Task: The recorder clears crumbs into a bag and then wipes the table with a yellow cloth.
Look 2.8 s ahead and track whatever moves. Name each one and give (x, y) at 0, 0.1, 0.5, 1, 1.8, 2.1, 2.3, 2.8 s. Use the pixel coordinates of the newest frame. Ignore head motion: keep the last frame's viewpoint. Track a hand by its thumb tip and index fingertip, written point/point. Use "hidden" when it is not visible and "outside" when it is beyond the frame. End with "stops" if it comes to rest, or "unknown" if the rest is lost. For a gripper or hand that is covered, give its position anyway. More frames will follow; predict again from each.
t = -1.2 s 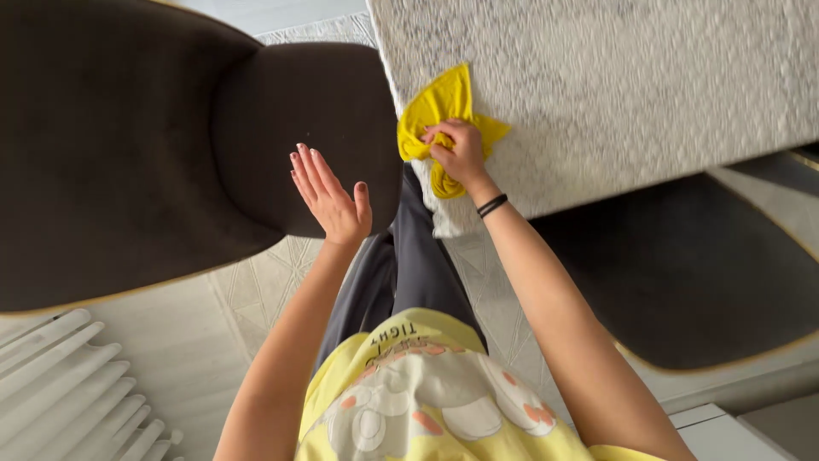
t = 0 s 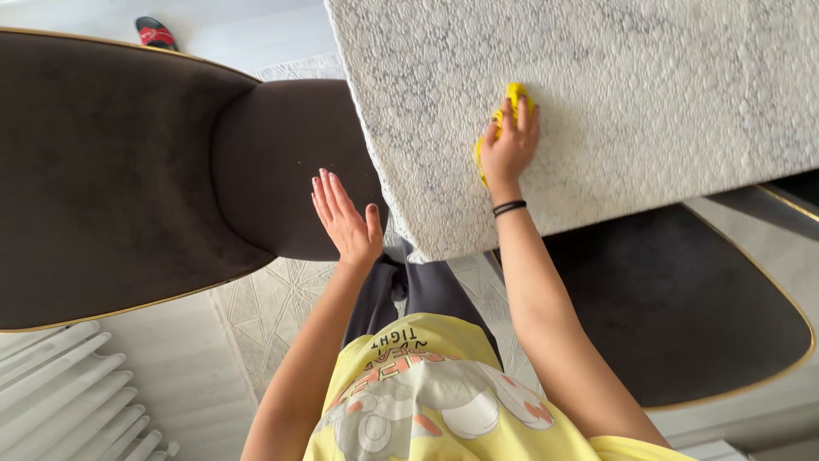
yellow cloth: (507, 122) (477, 103) (407, 182) (453, 353) outside outside outside outside
left hand: (372, 203)/(331, 175) (373, 197)/(331, 171) (397, 195)/(362, 163) (409, 310)/(410, 264) outside outside outside outside
right hand: (491, 122)/(505, 100) (465, 112)/(472, 91) (402, 195)/(397, 181) (477, 354)/(484, 335) outside outside outside outside

